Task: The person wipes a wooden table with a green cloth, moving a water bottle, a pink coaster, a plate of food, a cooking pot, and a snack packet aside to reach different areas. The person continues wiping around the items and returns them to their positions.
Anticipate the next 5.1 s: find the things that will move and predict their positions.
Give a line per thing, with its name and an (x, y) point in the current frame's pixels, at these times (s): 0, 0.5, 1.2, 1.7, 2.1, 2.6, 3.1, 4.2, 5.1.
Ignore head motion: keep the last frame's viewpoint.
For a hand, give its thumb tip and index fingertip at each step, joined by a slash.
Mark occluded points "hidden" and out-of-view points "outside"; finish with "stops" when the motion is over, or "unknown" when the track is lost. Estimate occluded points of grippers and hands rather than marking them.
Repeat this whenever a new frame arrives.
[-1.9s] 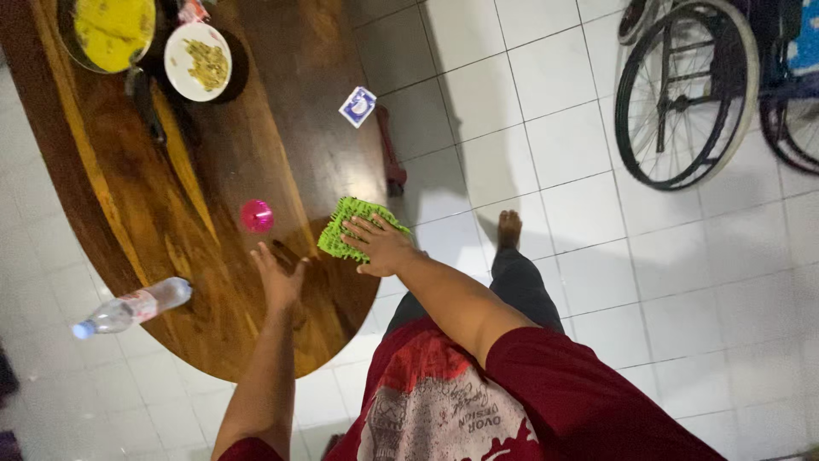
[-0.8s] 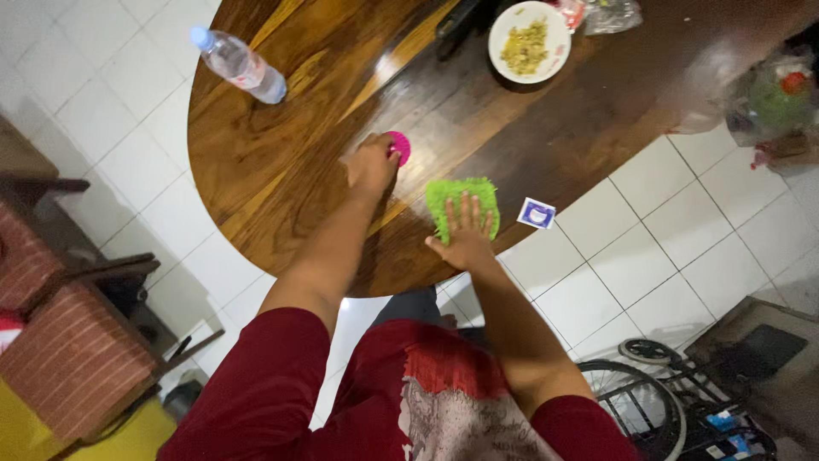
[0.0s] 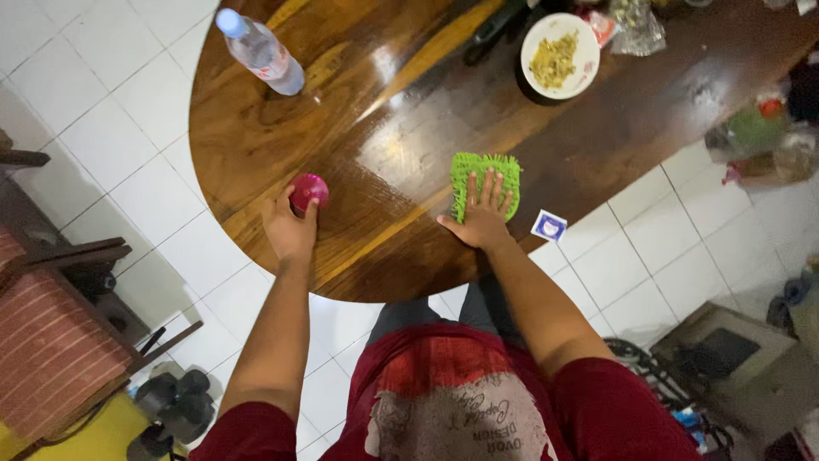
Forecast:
green shaggy cloth: (485, 186) (480, 160) (412, 176) (421, 178) (428, 165) (435, 161) (433, 161) (434, 51) (675, 90)
small blue and white packet: (549, 227) (549, 227) (549, 227) (543, 217) (569, 197) hidden hidden hidden hidden
left hand: (315, 200)/(292, 187) (330, 209)/(281, 193) (332, 205)/(282, 190) (354, 206)/(311, 192) (453, 183)/(435, 161) (460, 181)/(442, 158) (463, 181)/(444, 157) (450, 189)/(426, 172) (438, 249)/(423, 241)
right hand: (437, 218)/(475, 172) (426, 193)/(469, 145) (393, 225)/(395, 172) (551, 222)/(554, 198) (579, 196)/(574, 194) (757, 113)/(774, 106) (518, 145)/(514, 134) (423, 66)/(418, 31) (641, 107)/(683, 71)

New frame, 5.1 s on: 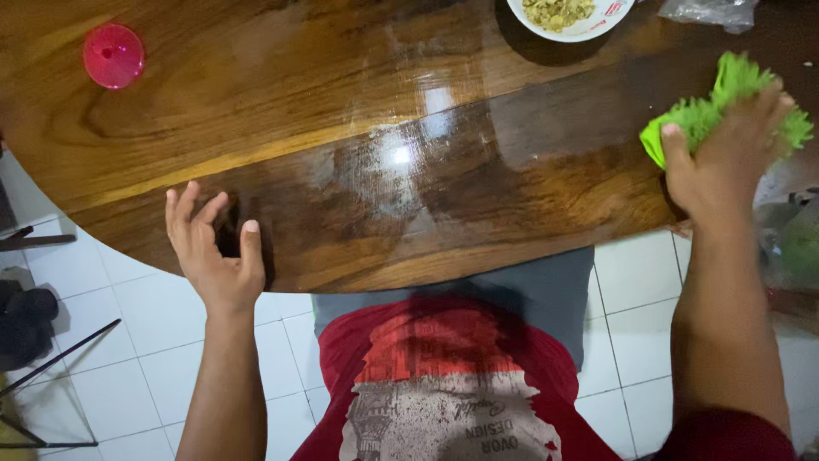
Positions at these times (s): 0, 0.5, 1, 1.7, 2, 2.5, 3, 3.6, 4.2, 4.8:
green shaggy cloth: (727, 118) (352, 238) (687, 139) (402, 249) (683, 170) (514, 139) (547, 106) (452, 50) (423, 156) (740, 123)
left hand: (253, 222)/(227, 197) (263, 226)/(235, 204) (271, 225)/(232, 198) (270, 227)/(239, 203) (271, 223)/(239, 199) (268, 222)/(235, 197) stops
right hand: (664, 130)/(749, 91) (328, 337)/(295, 265) (636, 160)/(707, 118) (409, 309)/(388, 263) (630, 202)/(690, 154) (471, 186)/(496, 119) (492, 143)/(526, 80) (406, 92)/(440, 13) (398, 214)/(393, 146) (669, 133)/(749, 92)

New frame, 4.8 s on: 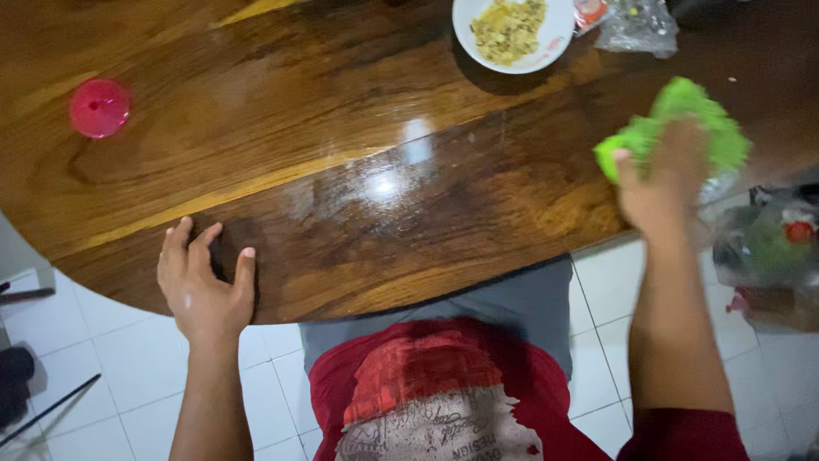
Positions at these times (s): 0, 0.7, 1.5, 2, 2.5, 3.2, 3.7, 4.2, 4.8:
green shaggy cloth: (676, 137) (695, 146) (626, 80) (605, 61) (432, 198) (410, 200) (123, 272) (414, 213) (67, 234)
left hand: (249, 253)/(216, 230) (270, 249)/(231, 218) (359, 219)/(324, 163) (359, 219)/(322, 163) (355, 219)/(329, 162) (455, 239)/(444, 184) (172, 265)/(107, 251) (457, 256)/(451, 200) (94, 224)/(29, 217)
right hand: (617, 150)/(679, 111) (631, 160)/(687, 124) (569, 97)/(611, 51) (551, 80)/(595, 34) (394, 249)/(401, 182) (487, 215)/(486, 192) (478, 220)/(478, 199) (479, 221)/(478, 200) (478, 221)/(482, 206)

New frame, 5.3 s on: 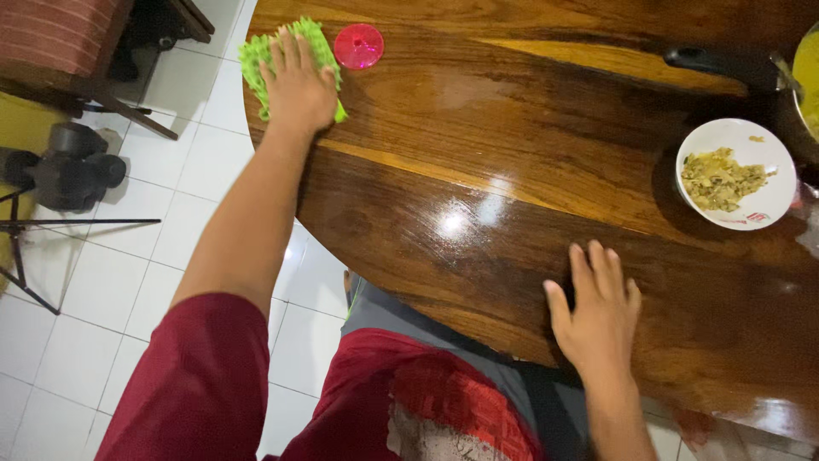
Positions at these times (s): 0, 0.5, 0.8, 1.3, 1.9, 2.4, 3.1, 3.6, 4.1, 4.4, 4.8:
green shaggy cloth: (292, 70) (397, 117) (461, 105) (322, 84) (292, 42) (339, 81) (546, 80) (612, 157) (450, 88) (322, 78) (289, 49)
round pink coaster: (358, 46) (358, 46) (358, 46) (364, 45) (423, 15) stops
left hand: (328, 67)/(296, 33) (434, 130)/(420, 83) (492, 133)/(493, 84) (362, 82)/(325, 46) (327, 43)/(295, 6) (375, 96)/(352, 44) (583, 101)/(580, 48) (621, 203)/(651, 158) (473, 111)/(470, 61) (349, 93)/(331, 48) (322, 53)/(288, 16)
right hand: (552, 285)/(579, 249) (492, 209)/(523, 159) (495, 189)/(528, 138) (494, 190)/(526, 140) (493, 192)/(526, 141) (495, 191)/(526, 140) (544, 265)/(584, 215) stops

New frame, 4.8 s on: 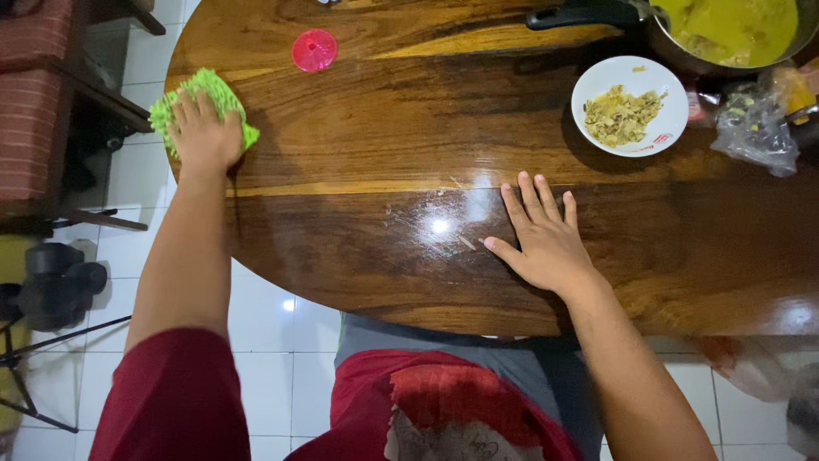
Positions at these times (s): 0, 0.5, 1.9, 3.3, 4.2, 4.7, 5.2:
green shaggy cloth: (202, 115) (309, 191) (500, 77) (706, 284) (575, 253) (640, 222) (772, 264)
left hand: (233, 110)/(194, 87) (356, 202)/(320, 158) (539, 87)/(523, 42) (375, 263)/(374, 236) stops
right hand: (489, 243)/(509, 186) (486, 242)/(509, 187) (523, 286)/(557, 248) (643, 267)/(700, 232) (532, 262)/(558, 214) (578, 230)/(617, 185) (706, 255)/(776, 213)

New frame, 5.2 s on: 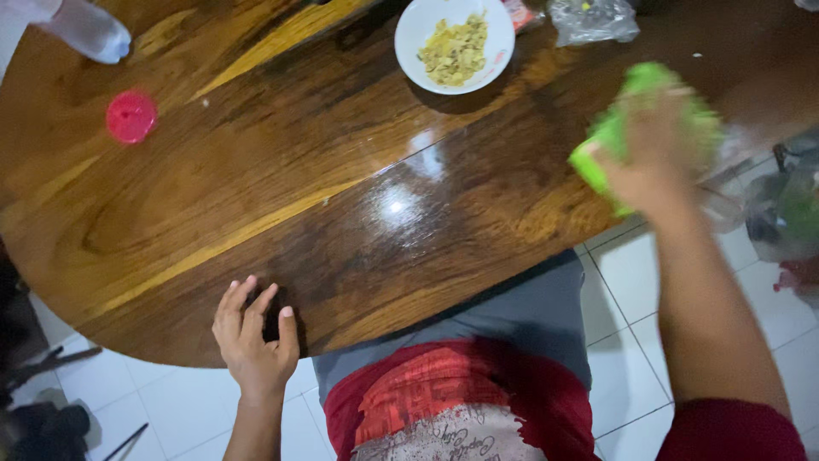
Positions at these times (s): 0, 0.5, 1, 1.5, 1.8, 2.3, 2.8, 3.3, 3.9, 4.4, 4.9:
green shaggy cloth: (649, 133) (445, 205) (431, 238) (540, 129) (312, 260) (300, 283) (84, 261) (200, 239) (350, 51) (290, 58) (134, 195)
left hand: (285, 309)/(274, 290) (285, 313)/(269, 289) (271, 316)/(256, 288) (276, 319)/(261, 288) (273, 345)/(257, 292) (366, 282)/(322, 245) (126, 234)/(71, 214) (263, 233)/(216, 199) (398, 67)/(384, 23) (339, 73)/(323, 30) (177, 186)/(135, 155)
right hand: (591, 150)/(633, 82) (390, 261)/(398, 190) (411, 296)/(407, 225) (477, 158)/(522, 97) (289, 334)/(272, 270) (389, 267)/(383, 239) (399, 280)/(400, 247) (399, 284)/(401, 255) (407, 278)/(407, 253) (413, 271)/(413, 246) (413, 273)/(412, 252)

